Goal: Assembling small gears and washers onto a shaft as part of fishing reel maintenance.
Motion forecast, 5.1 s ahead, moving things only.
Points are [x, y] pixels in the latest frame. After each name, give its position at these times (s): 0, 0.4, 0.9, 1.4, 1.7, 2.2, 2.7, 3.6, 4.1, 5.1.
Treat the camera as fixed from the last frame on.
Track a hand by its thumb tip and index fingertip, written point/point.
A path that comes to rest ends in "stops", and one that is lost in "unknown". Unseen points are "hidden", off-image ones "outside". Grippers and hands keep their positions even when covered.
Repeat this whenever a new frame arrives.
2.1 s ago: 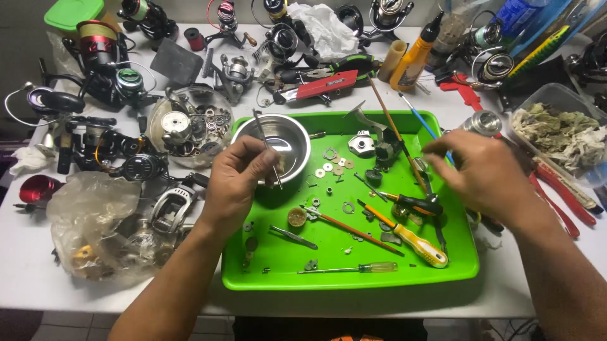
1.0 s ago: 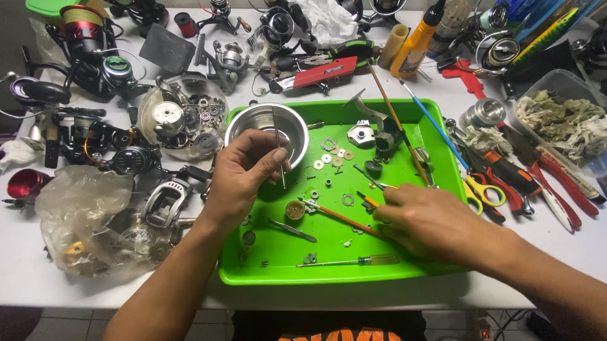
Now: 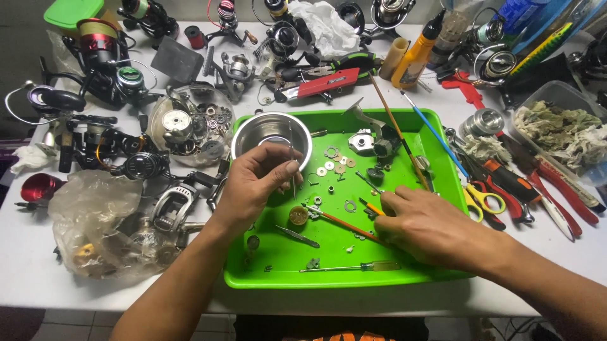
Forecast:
thin metal reel shaft: [292, 161] [300, 172] [351, 203] [344, 212] [343, 209] [345, 206] [343, 205] [340, 202] [343, 200] [346, 198]
left hand: [299, 163]/[300, 153] [302, 176]/[309, 168] [353, 202]/[357, 198] [352, 215]/[352, 209] [349, 212]/[350, 209] [348, 216]/[355, 204] [346, 213]/[350, 203] [344, 211]/[344, 202] [346, 214]/[349, 203] [347, 215]/[349, 210]
right hand: [397, 236]/[378, 230] [396, 224]/[399, 216] [366, 178]/[357, 170] [350, 187]/[345, 182] [348, 185]/[344, 188] [346, 183]/[345, 182] [341, 186]/[343, 186] [341, 187]/[345, 194] [345, 183]/[346, 188] [347, 178]/[347, 187]

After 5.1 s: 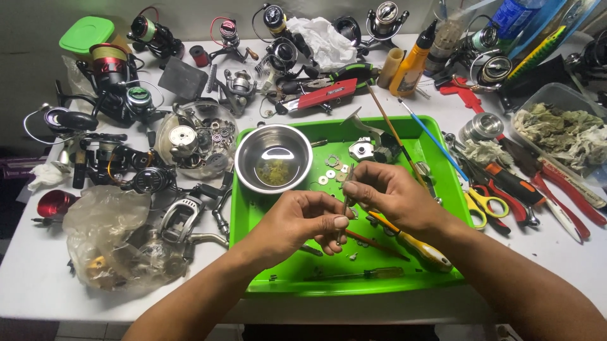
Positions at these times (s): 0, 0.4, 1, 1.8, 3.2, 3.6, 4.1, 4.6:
left hand: [347, 222]/[349, 218] [346, 221]/[350, 216] [345, 222]/[349, 216] [350, 233]/[348, 228] [349, 231]/[353, 230] [350, 236]/[357, 234] [349, 234]/[358, 233] [346, 230]/[358, 228]
right hand: [345, 187]/[346, 195] [339, 196]/[341, 198] [341, 204]/[343, 195] [344, 185]/[346, 195] [336, 201]/[341, 201] [347, 178]/[348, 193] [344, 188]/[344, 191] [347, 186]/[346, 187]

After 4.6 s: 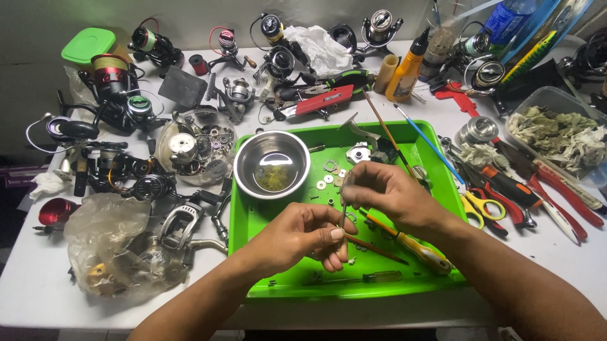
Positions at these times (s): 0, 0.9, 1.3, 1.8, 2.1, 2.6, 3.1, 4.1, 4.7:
thin metal reel shaft: [343, 214] [339, 201] [340, 202] [343, 211] [343, 212] [343, 214] stops
left hand: [343, 234]/[355, 232] [339, 224]/[352, 221] [339, 226]/[352, 220] [343, 233]/[353, 230] [344, 234]/[353, 233] [342, 235]/[352, 234] [341, 235]/[351, 234] [338, 228]/[353, 227] [337, 228]/[353, 218]
right hand: [344, 191]/[342, 192] [360, 164]/[348, 175] [359, 175]/[350, 173] [353, 184]/[347, 178] [349, 178]/[344, 178] [350, 182]/[345, 183] [347, 184]/[345, 184] [342, 191]/[343, 198] [342, 192]/[345, 194]

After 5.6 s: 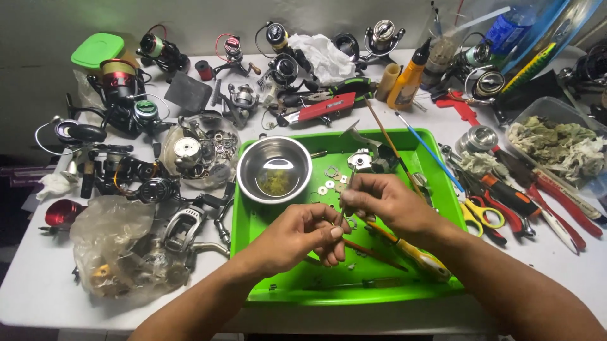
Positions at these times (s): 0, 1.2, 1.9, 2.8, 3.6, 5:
small gray sandpaper scrap: hidden hidden [354, 179] hidden [346, 197] [344, 213]
left hand: [342, 231]/[348, 229] [344, 237]/[351, 243] [340, 233]/[348, 239] [341, 236]/[348, 242] [336, 237]/[343, 245] [332, 214]/[329, 240]
right hand: [343, 193]/[348, 204] [337, 208]/[345, 218] [359, 170]/[360, 190] [342, 200]/[353, 214] [351, 197]/[352, 202] [348, 217]/[353, 223]

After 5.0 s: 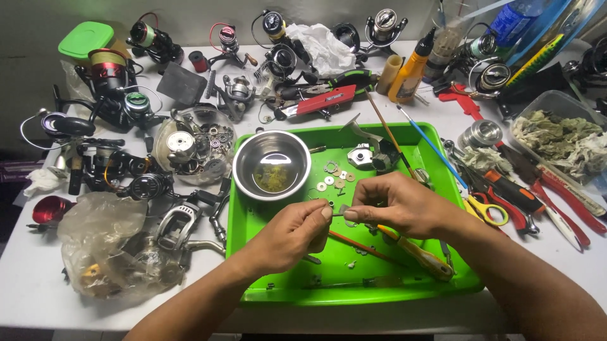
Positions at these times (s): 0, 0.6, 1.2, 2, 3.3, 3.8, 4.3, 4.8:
left hand: [332, 212]/[328, 238] [324, 210]/[323, 233] [317, 214]/[335, 229] [316, 217]/[329, 227] [314, 220]/[322, 231] [315, 220]/[321, 233] [316, 221]/[323, 235] [315, 212]/[316, 232]
right hand: [348, 214]/[353, 221] [350, 218]/[355, 224] [342, 211]/[342, 218] [350, 215]/[344, 212] [344, 221]/[343, 231] [343, 225]/[347, 233] [339, 228]/[342, 237] [341, 219]/[342, 231]

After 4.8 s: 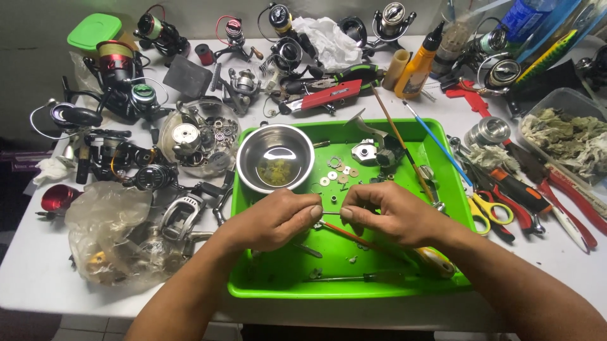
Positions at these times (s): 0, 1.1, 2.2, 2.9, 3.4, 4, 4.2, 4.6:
left hand: [317, 205]/[317, 225] [317, 213]/[334, 215] [324, 221]/[318, 239] [322, 215]/[313, 234] [322, 215]/[314, 235] [327, 221]/[318, 244] [320, 213]/[311, 234] [314, 204]/[303, 230]

